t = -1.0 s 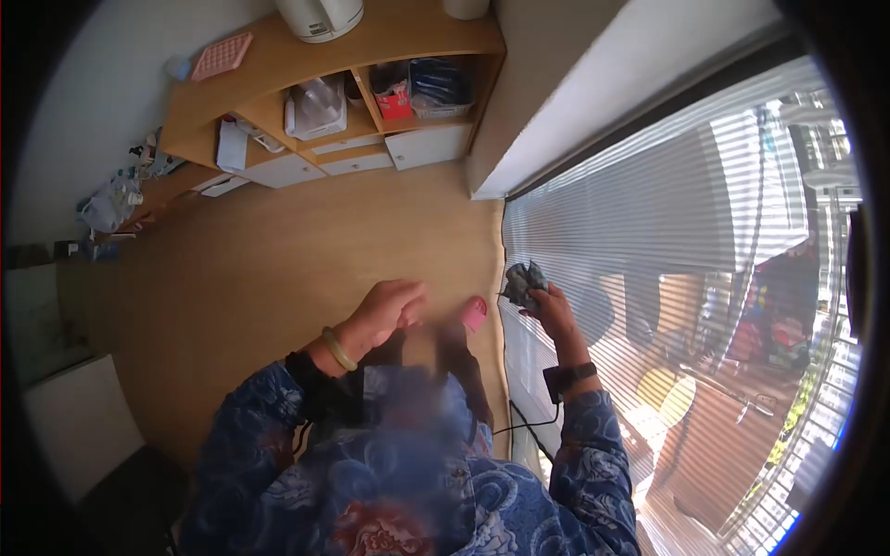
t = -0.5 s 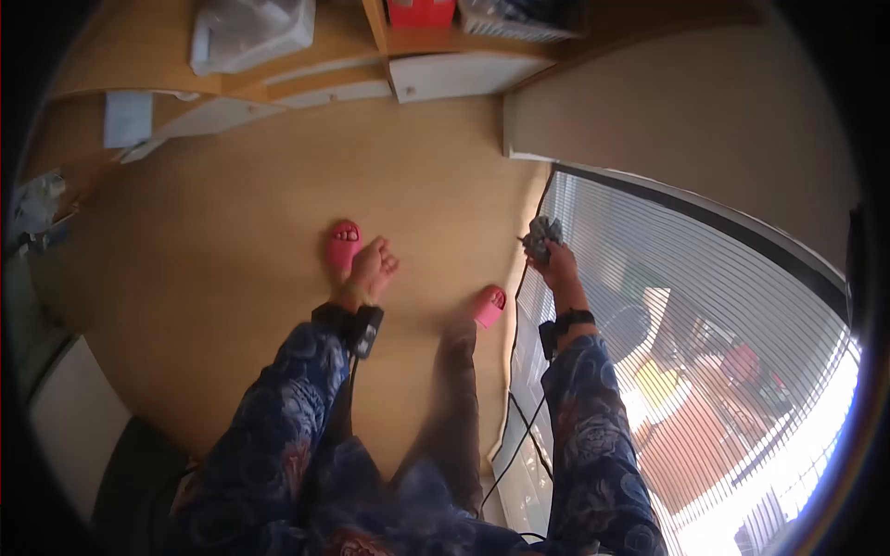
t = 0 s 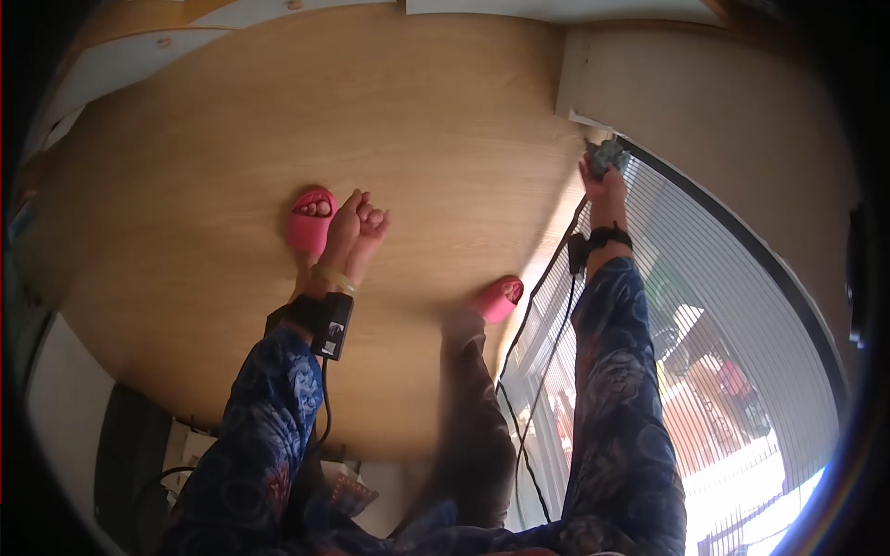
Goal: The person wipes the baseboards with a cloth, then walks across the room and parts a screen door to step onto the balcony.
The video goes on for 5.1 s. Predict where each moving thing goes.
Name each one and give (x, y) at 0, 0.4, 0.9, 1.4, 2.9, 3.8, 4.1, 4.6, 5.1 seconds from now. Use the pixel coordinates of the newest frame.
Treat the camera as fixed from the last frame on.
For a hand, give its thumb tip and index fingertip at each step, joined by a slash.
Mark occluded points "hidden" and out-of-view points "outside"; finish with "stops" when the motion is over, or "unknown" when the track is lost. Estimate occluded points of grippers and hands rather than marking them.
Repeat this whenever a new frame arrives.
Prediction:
crumpled gray-blue cloth: (604, 156) (589, 129) (528, 74) (551, 88) outside (372, 540) (357, 528) (405, 549) (441, 536)
right hand: (608, 163)/(602, 154) (591, 127)/(589, 119) (549, 83)/(539, 67) (557, 101)/(561, 99) outside (370, 543)/(376, 539) (354, 531)/(359, 527) (401, 553)/(406, 548) (438, 539)/(442, 533)

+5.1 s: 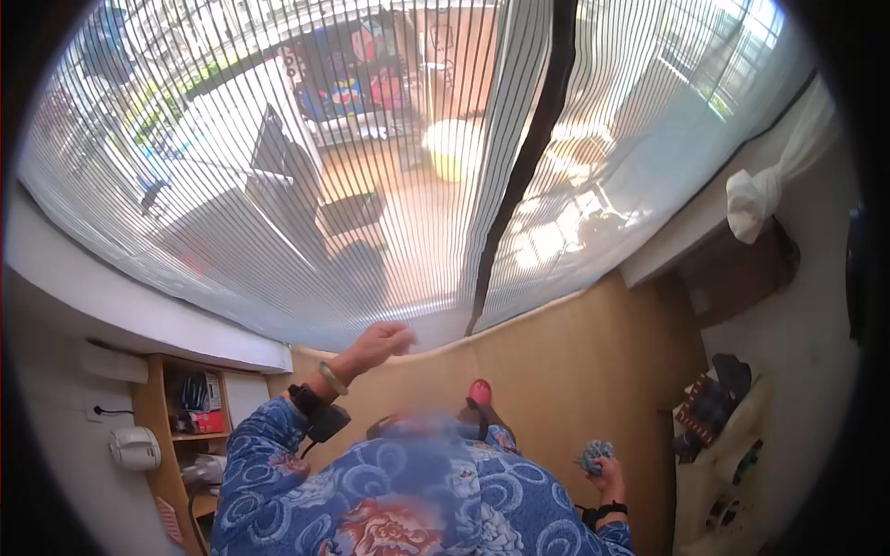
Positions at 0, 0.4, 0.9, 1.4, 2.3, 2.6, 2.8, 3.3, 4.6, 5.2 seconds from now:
crumpled gray-blue cloth: (597, 456) (635, 389) (618, 395) (605, 385) (517, 202) (492, 177) (485, 166) (466, 149) (514, 121) (511, 117)
striped mesh screen door panel: (306, 202) (306, 202) (298, 175) (295, 192) (291, 182) (249, 194) (224, 218) (179, 170) (267, 243) (276, 272)
left hand: (409, 333)/(411, 345) (472, 274)/(466, 274) (438, 222)/(437, 224) (413, 189)/(408, 192) (416, 114)/(398, 134) (377, 117)/(365, 140) (360, 128)/(356, 146) (337, 123)/(332, 135) (372, 179)/(359, 195) (418, 258)/(438, 271)
right hand: (597, 460)/(598, 452) (638, 395)/(636, 383) (621, 385)/(613, 374) (609, 390)/(608, 375) (525, 206)/(515, 200) (498, 178)/(493, 177) (489, 167)/(484, 166) (469, 150)/(466, 150) (513, 117)/(513, 121) (511, 115)/(510, 119)

